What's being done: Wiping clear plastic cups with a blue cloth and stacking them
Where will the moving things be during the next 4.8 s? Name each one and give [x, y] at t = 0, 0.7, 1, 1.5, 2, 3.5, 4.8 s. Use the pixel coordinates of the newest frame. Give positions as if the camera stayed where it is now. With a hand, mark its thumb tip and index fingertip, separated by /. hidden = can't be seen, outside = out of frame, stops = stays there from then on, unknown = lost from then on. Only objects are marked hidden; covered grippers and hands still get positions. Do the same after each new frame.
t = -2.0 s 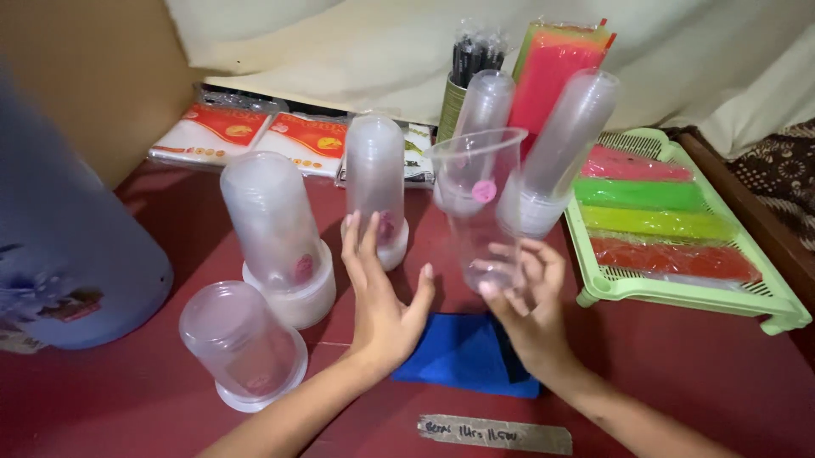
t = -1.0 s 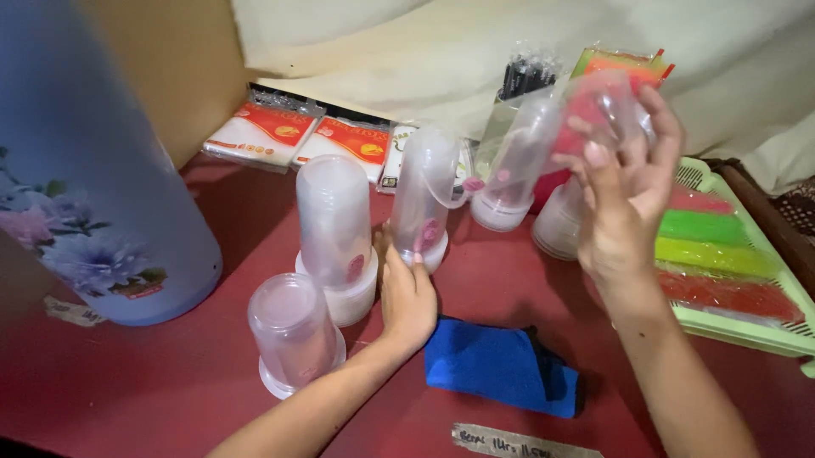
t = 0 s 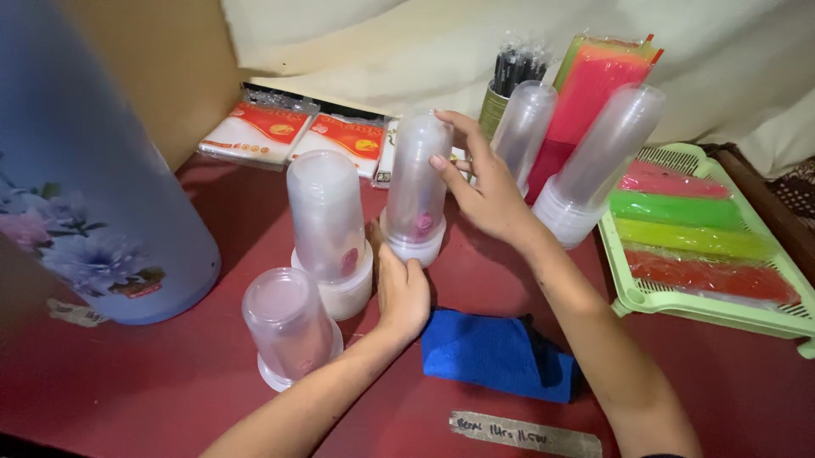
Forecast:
wide clear plastic cup: [290, 327] [290, 327] [290, 327] [269, 317] [339, 96] [327, 208] [327, 208]
left hand: [411, 253]/[379, 221] [417, 264]/[389, 236] [406, 255]/[372, 221] [414, 268]/[371, 221] [418, 264]/[403, 259] [431, 257]/[387, 228] [549, 289]/[520, 237]
right hand: [432, 158]/[437, 107] [423, 178]/[445, 110] [290, 386]/[272, 288] [262, 372]/[256, 272] [301, 141]/outside [378, 245]/[418, 154] [604, 192]/[640, 149]

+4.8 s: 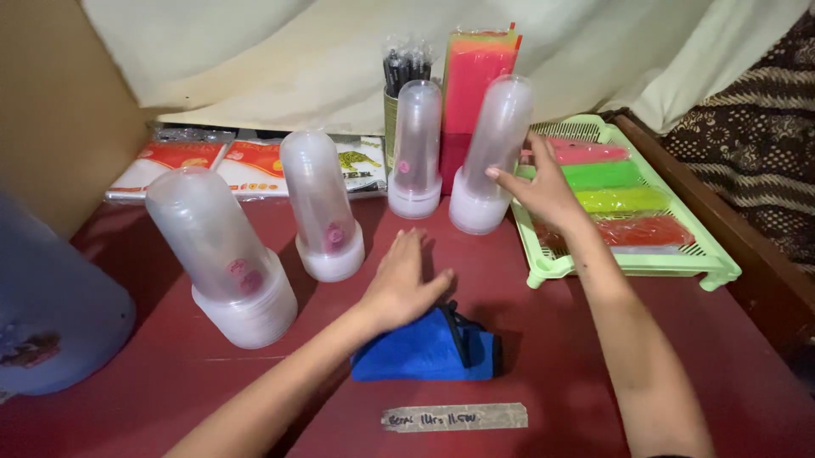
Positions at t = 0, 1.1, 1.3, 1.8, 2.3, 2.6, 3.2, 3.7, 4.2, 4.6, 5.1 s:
tall clear plastic cup: [498, 140] [716, 78] [693, 94] [609, 98] [458, 190] [356, 250] [368, 290] [367, 298] [377, 324] [381, 308] [386, 333]
stack of clear plastic cups: [493, 156] [533, 187] [495, 179] [496, 151] stops
blue cloth: [427, 349] [427, 349] [427, 349] [427, 349] [427, 349] [395, 351] [493, 276] [477, 286] [467, 278] [429, 384] [438, 406]
left hand: [455, 275]/[427, 231] [514, 258]/[483, 197] [509, 243]/[467, 197] [524, 208]/[456, 169] [504, 243]/[424, 133] [342, 205]/[342, 173] [319, 239]/[361, 248] [321, 249]/[377, 263] [340, 259]/[402, 312] [335, 257]/[382, 271] [336, 260]/[410, 317]
right hand: [492, 174]/[517, 129] [740, 83]/[765, 16] [747, 86]/[694, 24] [658, 81]/[577, 64] [476, 189]/[444, 226] [396, 389]/[370, 339] [481, 260]/[451, 247] [466, 267]/[435, 279] [467, 289]/[445, 252] [423, 411]/[389, 376] [420, 426]/[390, 403]

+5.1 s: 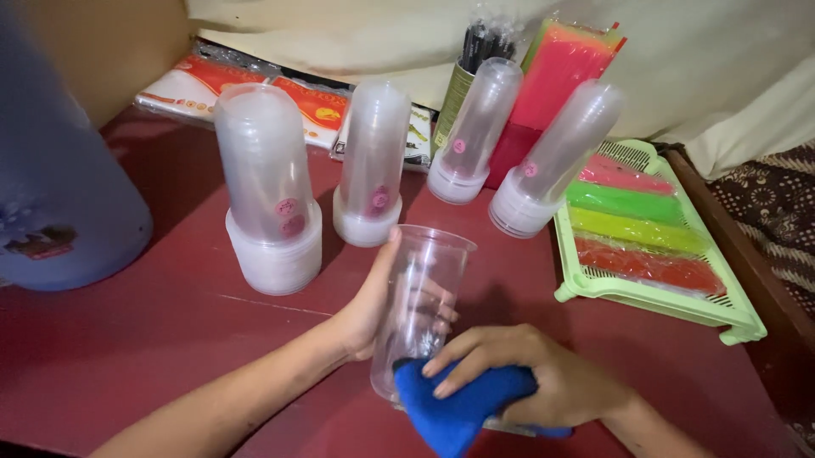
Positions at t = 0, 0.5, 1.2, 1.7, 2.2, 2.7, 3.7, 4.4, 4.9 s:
tall clear plastic cup: [418, 314] [417, 321] [428, 315] [426, 317] [431, 296] [425, 292] [416, 315] [417, 302] [412, 300]
blue cloth: [465, 401] [450, 356] [458, 387] [474, 306] [475, 339] [439, 409] [478, 328] [474, 329] [451, 363]
left hand: [389, 227]/[450, 303] [407, 240]/[433, 267] [401, 238]/[443, 248] [398, 223]/[461, 248] [423, 250]/[427, 221] [419, 244]/[428, 230] [427, 264]/[441, 246] [389, 234]/[415, 225] [410, 243]/[425, 246]
right hand: [479, 425]/[443, 392] [455, 402]/[432, 358] [459, 428]/[436, 386] [510, 324]/[467, 300] [490, 374]/[456, 336] [466, 422]/[421, 406] [502, 345]/[467, 323] [494, 340]/[462, 322] [470, 383]/[433, 360]

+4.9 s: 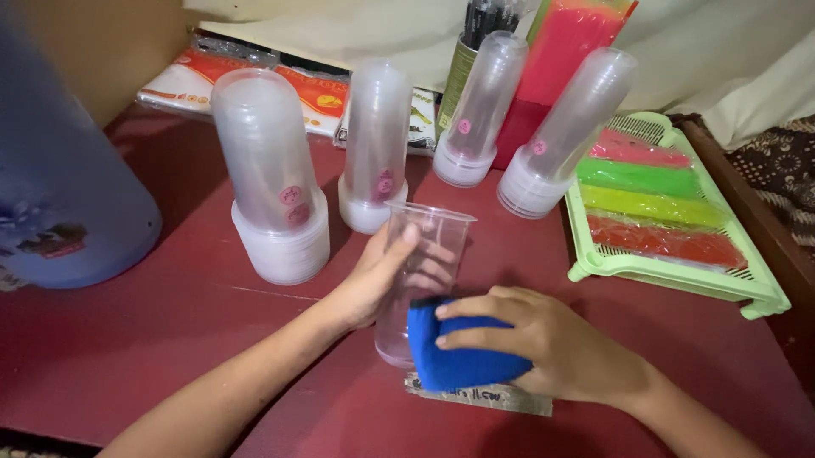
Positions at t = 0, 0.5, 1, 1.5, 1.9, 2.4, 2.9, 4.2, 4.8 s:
tall clear plastic cup: [419, 285] [423, 291] [419, 279] [416, 273] [419, 268] [424, 289] [433, 288] [428, 294] [422, 291]
blue cloth: [461, 346] [485, 288] [450, 405] [492, 273] [488, 278] [481, 300] [477, 301] [480, 299] [488, 289]
left hand: [415, 227]/[431, 230] [384, 213]/[442, 247] [385, 207]/[429, 222] [390, 199]/[434, 249] [390, 202]/[441, 232] [396, 215]/[457, 238] [405, 222]/[463, 245] [425, 231]/[447, 221] [428, 244]/[446, 228]
right hand: [480, 366]/[442, 344] [520, 309]/[475, 278] [490, 419]/[432, 402] [538, 281]/[476, 267] [526, 291]/[479, 273] [501, 303]/[467, 296] [504, 303]/[460, 297] [502, 304]/[465, 296] [508, 295]/[474, 286]

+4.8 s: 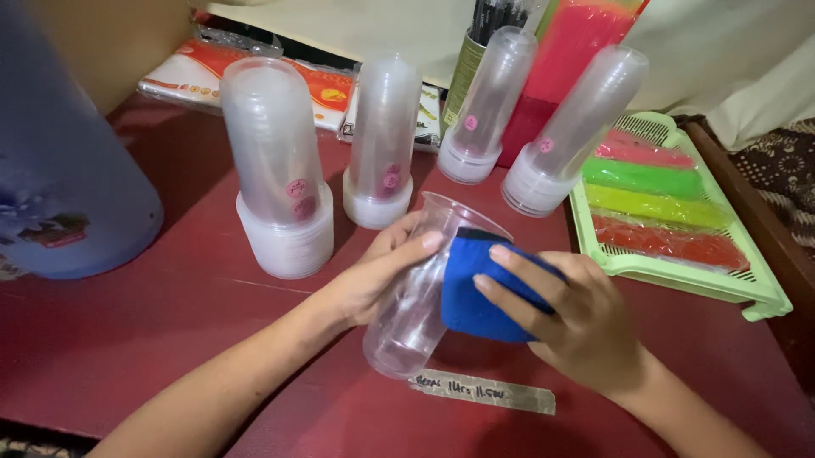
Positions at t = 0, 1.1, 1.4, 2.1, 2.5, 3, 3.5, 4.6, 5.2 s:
tall clear plastic cup: [430, 288] [408, 266] [414, 257] [427, 274] [435, 267] [437, 269] [436, 264] [431, 258] [420, 263]
blue cloth: [497, 286] [464, 338] [473, 311] [465, 319] [477, 311] [477, 311] [472, 313] [479, 310] [453, 344]
left hand: [438, 240]/[455, 224] [380, 182]/[422, 214] [389, 187]/[429, 209] [397, 206]/[441, 216] [436, 227]/[450, 225] [438, 230]/[445, 228] [432, 227]/[451, 202] [407, 191]/[444, 206] [426, 216]/[404, 206]
right hand: [517, 293]/[484, 284] [477, 366]/[463, 331] [482, 331]/[467, 302] [485, 327]/[459, 314] [499, 321]/[463, 308] [490, 320]/[460, 310] [487, 315]/[454, 309] [500, 310]/[446, 303] [453, 362]/[420, 344]

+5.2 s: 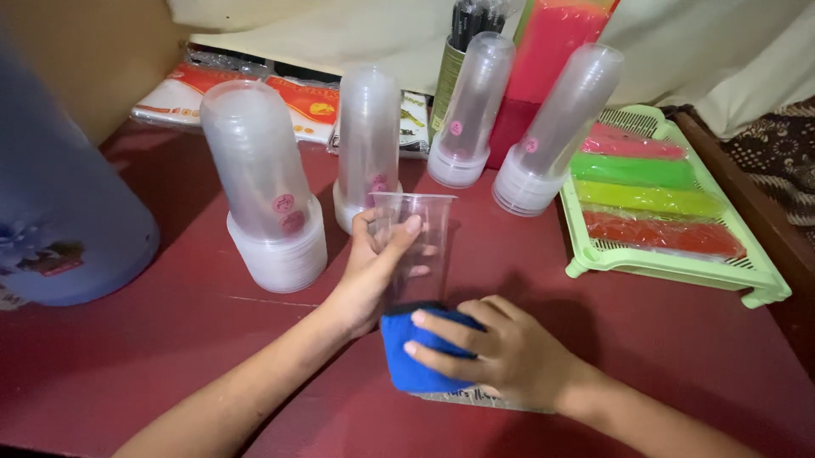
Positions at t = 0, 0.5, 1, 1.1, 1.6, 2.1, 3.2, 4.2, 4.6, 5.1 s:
tall clear plastic cup: [411, 270] [408, 252] [430, 269] [432, 273] [478, 187] [487, 184] [485, 283] [463, 57] [396, 63] [367, 65]
blue cloth: [430, 349] [460, 347] [489, 306] stops
left hand: [412, 223]/[393, 214] [358, 198]/[411, 213] [373, 217]/[425, 239] [374, 218]/[432, 239] [366, 207]/[426, 188] [394, 226]/[424, 180] [459, 298]/[498, 267] [423, 283]/[411, 222] [424, 287]/[417, 231] [424, 284]/[414, 229]
right hand: [447, 366]/[413, 350] [489, 359]/[443, 331] [443, 366]/[460, 316] [449, 357]/[456, 316] [533, 260]/[523, 225] [546, 251]/[488, 268] [543, 241]/[487, 236] [443, 68]/[523, 3] [387, 96]/[443, 27] [367, 99]/[417, 34]

